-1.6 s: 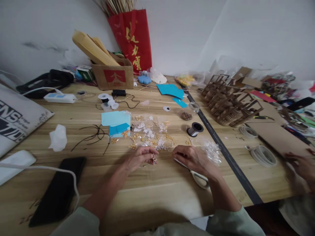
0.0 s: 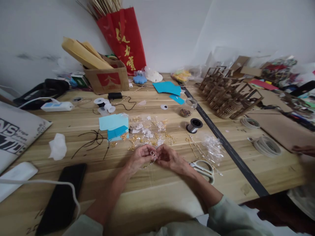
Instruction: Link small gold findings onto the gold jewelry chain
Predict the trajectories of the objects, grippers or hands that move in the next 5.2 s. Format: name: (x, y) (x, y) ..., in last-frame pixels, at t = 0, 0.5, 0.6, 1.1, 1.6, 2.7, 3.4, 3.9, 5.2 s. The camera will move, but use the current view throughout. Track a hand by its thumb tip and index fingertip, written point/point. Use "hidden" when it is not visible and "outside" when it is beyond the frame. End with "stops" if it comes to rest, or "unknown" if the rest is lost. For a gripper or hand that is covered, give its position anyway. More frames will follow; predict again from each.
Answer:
gold beaded chain with ring clasp: (152, 159) (151, 159) (151, 159) (152, 159) (153, 159) (154, 157) (151, 169) (149, 169) (146, 169)
left hand: (158, 158)/(155, 152) (158, 157)/(155, 151) (158, 157)/(154, 150) (159, 159)/(156, 150) (160, 159)/(158, 151) (150, 159)/(148, 161) (142, 180)/(148, 176) (134, 183)/(142, 175) (159, 157)/(160, 160)
right hand: (156, 162)/(158, 155) (155, 159)/(156, 153) (156, 158)/(157, 153) (158, 156)/(158, 159) (157, 157)/(158, 158) (164, 157)/(165, 160) (165, 160)/(165, 163) (165, 158)/(165, 161) (164, 160)/(162, 161)

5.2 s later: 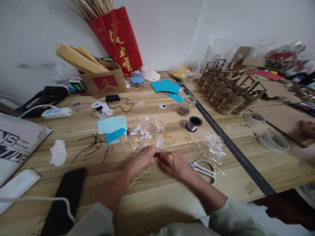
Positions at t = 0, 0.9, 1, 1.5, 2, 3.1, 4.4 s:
gold beaded chain with ring clasp: (145, 171) (150, 165) (150, 165) (151, 165) (151, 165) (157, 165) (157, 164)
left hand: (157, 158)/(159, 162) (157, 156)/(159, 157) (157, 155)/(159, 157) (158, 155)/(158, 157) (156, 154)/(158, 156) (160, 158)/(162, 160) (159, 161)/(161, 162)
right hand: (163, 161)/(161, 163) (163, 157)/(164, 161) (164, 157)/(164, 160) (165, 161)/(163, 160) (165, 161)/(165, 163) (169, 158)/(169, 161) (167, 157)/(167, 160)

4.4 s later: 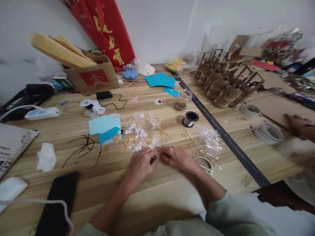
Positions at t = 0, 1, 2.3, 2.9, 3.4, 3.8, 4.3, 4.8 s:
gold beaded chain with ring clasp: (153, 163) (154, 158) (146, 165) (146, 160) stops
left hand: (155, 159)/(157, 161) (155, 157)/(156, 156) (156, 159)/(154, 156) (153, 153)/(150, 150) (155, 154)/(152, 153) stops
right hand: (163, 155)/(163, 159) (161, 155)/(161, 158) (156, 157)/(156, 160) (155, 152)/(156, 154) (153, 153)/(156, 156) (155, 150)/(157, 155) (156, 153)/(157, 155) (154, 153)/(155, 156)

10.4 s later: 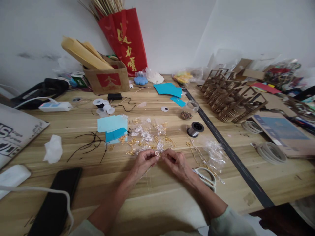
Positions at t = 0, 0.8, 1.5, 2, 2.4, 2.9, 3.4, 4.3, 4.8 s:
gold beaded chain with ring clasp: (153, 162) (153, 162) (153, 162) (152, 162) (150, 163) (146, 167) stops
white-handled scissors: (203, 177) (203, 177) (203, 177) (203, 177) (203, 177) (193, 174) (192, 186) (174, 175) (174, 175)
right hand: (163, 158)/(162, 160) (164, 158)/(163, 159) (164, 157)/(163, 160) (169, 154)/(167, 156) (181, 154)/(177, 149) (200, 179)/(192, 171) (196, 194)/(185, 179) (174, 174)/(164, 169) (171, 172)/(164, 168)

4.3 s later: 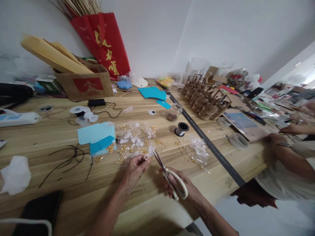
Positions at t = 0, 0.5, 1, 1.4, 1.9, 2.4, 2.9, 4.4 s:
white-handled scissors: (170, 176) (170, 177) (179, 182) (179, 177) (186, 179) stops
right hand: (168, 175)/(159, 172) (166, 174)/(158, 172) (181, 184)/(175, 173) (180, 179)/(174, 173) (154, 162)/(153, 160) (153, 162)/(152, 159) (155, 159)/(155, 161) (160, 155)/(158, 157)

